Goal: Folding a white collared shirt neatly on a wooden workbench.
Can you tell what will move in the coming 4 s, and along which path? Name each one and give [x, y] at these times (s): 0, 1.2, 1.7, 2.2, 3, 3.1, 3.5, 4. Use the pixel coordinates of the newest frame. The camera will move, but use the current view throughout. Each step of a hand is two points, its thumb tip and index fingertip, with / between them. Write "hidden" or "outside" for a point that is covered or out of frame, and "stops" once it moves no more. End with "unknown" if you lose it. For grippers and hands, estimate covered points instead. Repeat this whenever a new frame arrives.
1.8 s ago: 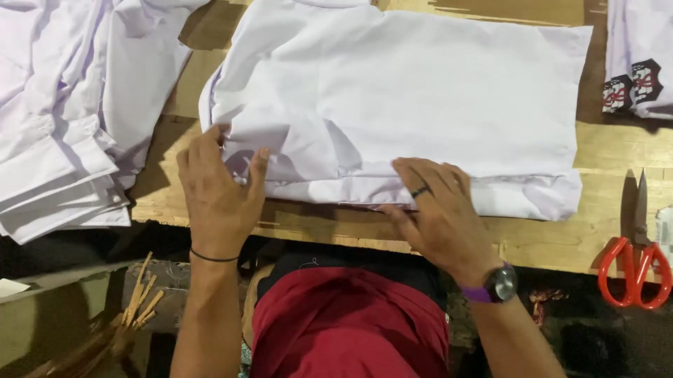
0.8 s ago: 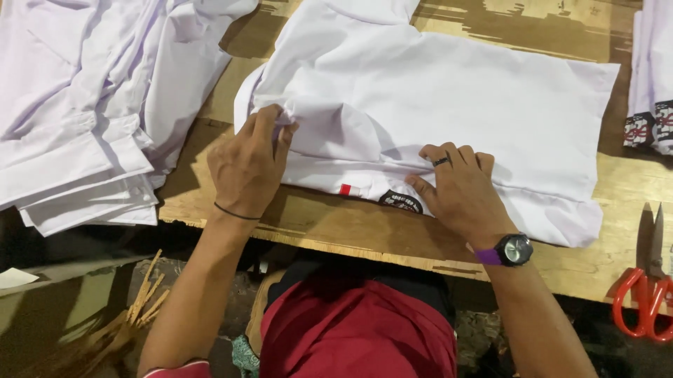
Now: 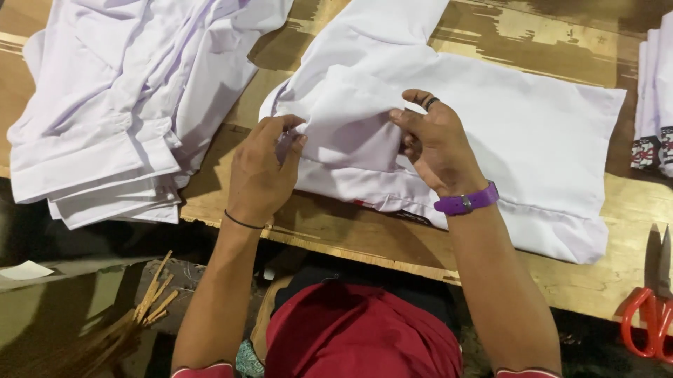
left hand: [302, 140]/[300, 122] [280, 130]/[281, 114] [312, 155]/[289, 92] [306, 133]/[321, 103] [363, 208]/[337, 195] [360, 217]/[333, 200] [369, 177]/[331, 155] [364, 166]/[383, 133]
right hand: [394, 113]/[404, 101] [373, 223]/[349, 189] [350, 201]/[357, 162] [345, 212]/[355, 174] [518, 259]/[528, 251] [525, 265]/[534, 264] [551, 239]/[574, 242] [562, 224]/[599, 214]

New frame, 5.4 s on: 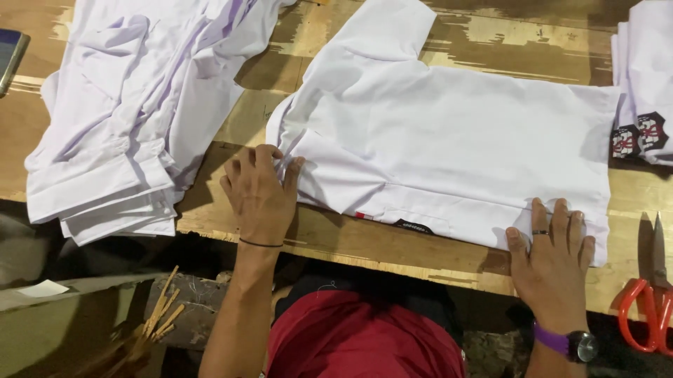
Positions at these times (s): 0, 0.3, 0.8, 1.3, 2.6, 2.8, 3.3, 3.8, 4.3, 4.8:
white collared short-sleeve shirt: [436, 147] [439, 150] [432, 147] [423, 170] [414, 198] [415, 202] [414, 203] [417, 203] [412, 198] [409, 196]
left hand: [302, 158]/[276, 161] [391, 194]/[387, 151] [381, 192]/[372, 147] [402, 233]/[393, 186] [310, 124]/[287, 136] [304, 158]/[290, 162] [305, 177]/[299, 180] [313, 171]/[307, 166] [291, 175]/[291, 137] [278, 143]/[282, 113]
right hand: [514, 231]/[536, 202] [504, 229]/[524, 197] [574, 237]/[606, 213] [499, 260]/[515, 224] [585, 178]/[581, 168] [579, 199]/[575, 190] [584, 218]/[578, 232] [391, 130]/[407, 94] [374, 142]/[375, 103] [389, 180]/[371, 174]

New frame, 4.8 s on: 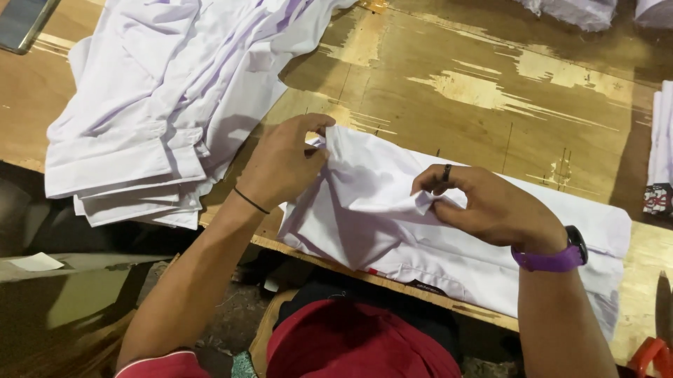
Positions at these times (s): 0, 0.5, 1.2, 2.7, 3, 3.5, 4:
left hand: [322, 151]/[329, 120] [324, 132]/[354, 104] [338, 113]/[333, 118] [328, 123]/[355, 99] [342, 116]/[347, 118] [381, 136]/[356, 97] [355, 157]/[363, 126]
right hand: [433, 206]/[413, 196] [426, 222]/[409, 231] [499, 114]/[508, 97] [492, 122]/[490, 113] [403, 211]/[382, 205] [409, 221]/[395, 219] [404, 246]/[394, 221]

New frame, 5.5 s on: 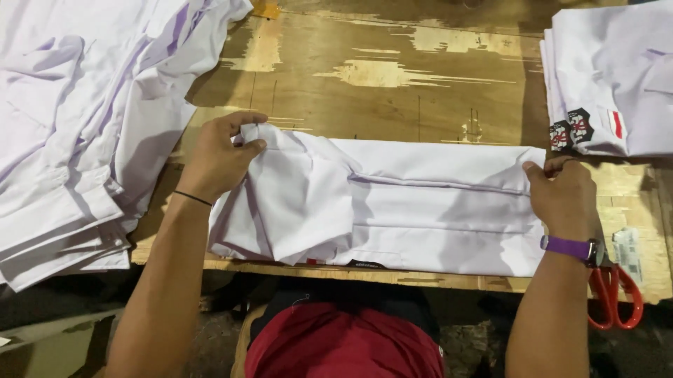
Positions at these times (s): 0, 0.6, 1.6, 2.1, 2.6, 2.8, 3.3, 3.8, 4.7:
white collared short-sleeve shirt: [379, 203] [386, 196] [390, 193] [387, 191] [383, 193] [390, 194] stops
left hand: [262, 144]/[267, 121] [265, 143]/[270, 121] [273, 152]/[263, 101] [372, 164]/[356, 114] [365, 176]/[357, 134] [287, 209]/[328, 172] [279, 180]/[283, 173] [281, 172]/[276, 178] [250, 116]/[262, 103]
right hand: [528, 163]/[539, 179] [563, 135]/[568, 147] [531, 157]/[542, 146] [433, 161]/[452, 135] [479, 155]/[502, 129] [429, 186]/[415, 155] [365, 202]/[347, 172] [348, 154]/[358, 152] [306, 176]/[295, 158]

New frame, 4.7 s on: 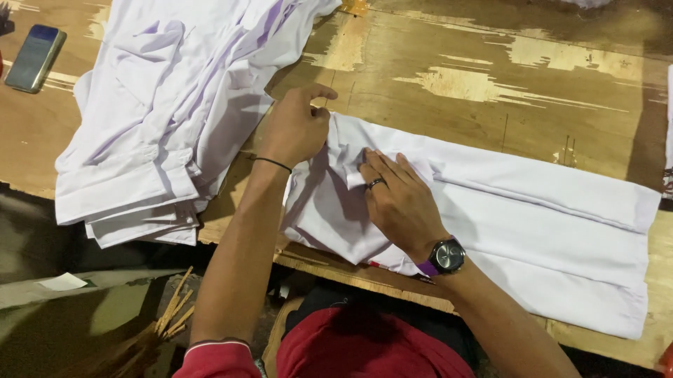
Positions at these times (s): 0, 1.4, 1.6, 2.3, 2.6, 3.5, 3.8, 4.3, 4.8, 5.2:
white collared short-sleeve shirt: [457, 218] [452, 208] [453, 206] [445, 180] [451, 168] [444, 204] [441, 209] [441, 187] [438, 184] [439, 191]
left hand: [325, 116]/[338, 104] [410, 197]/[417, 147] [409, 153]/[429, 107] [451, 62]/[444, 32] [484, 51]/[487, 17] [376, 358]/[380, 344] [377, 357]/[375, 336] [378, 277]/[366, 269] [366, 282]/[368, 264] [368, 310]/[372, 294]
right hand: [370, 184]/[362, 164] [574, 255]/[598, 232] [554, 284]/[581, 265] [510, 331]/[522, 300] [482, 340]/[487, 314] [472, 371]/[464, 365] [491, 374]/[483, 360] [494, 299]/[480, 286] [486, 303]/[483, 286] [414, 323]/[419, 290]

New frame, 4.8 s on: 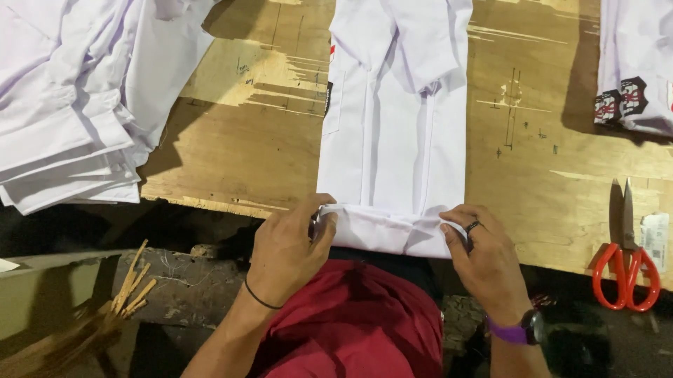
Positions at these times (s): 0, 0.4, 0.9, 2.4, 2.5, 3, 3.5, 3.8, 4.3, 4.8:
white collared short-sleeve shirt: [395, 113] [395, 114] [390, 116] [394, 126] [393, 126] [391, 127] [394, 129] [395, 128] [398, 118] [399, 111]
left hand: [329, 219]/[329, 202] [331, 243]/[334, 227] [330, 245]/[333, 229] [322, 278]/[337, 258] [351, 284]/[350, 259] [352, 270]/[359, 258] [348, 273]/[352, 281] [352, 264]/[351, 278] [370, 236]/[357, 236] [367, 214]/[358, 205]
right hand: [445, 229]/[442, 214] [377, 249]/[381, 219] [414, 239]/[421, 245] [369, 274]/[362, 262] [372, 271]/[365, 265] [428, 283]/[421, 269] [422, 299]/[407, 284] [424, 295]/[409, 279] [441, 250]/[426, 239] [433, 218]/[433, 211]

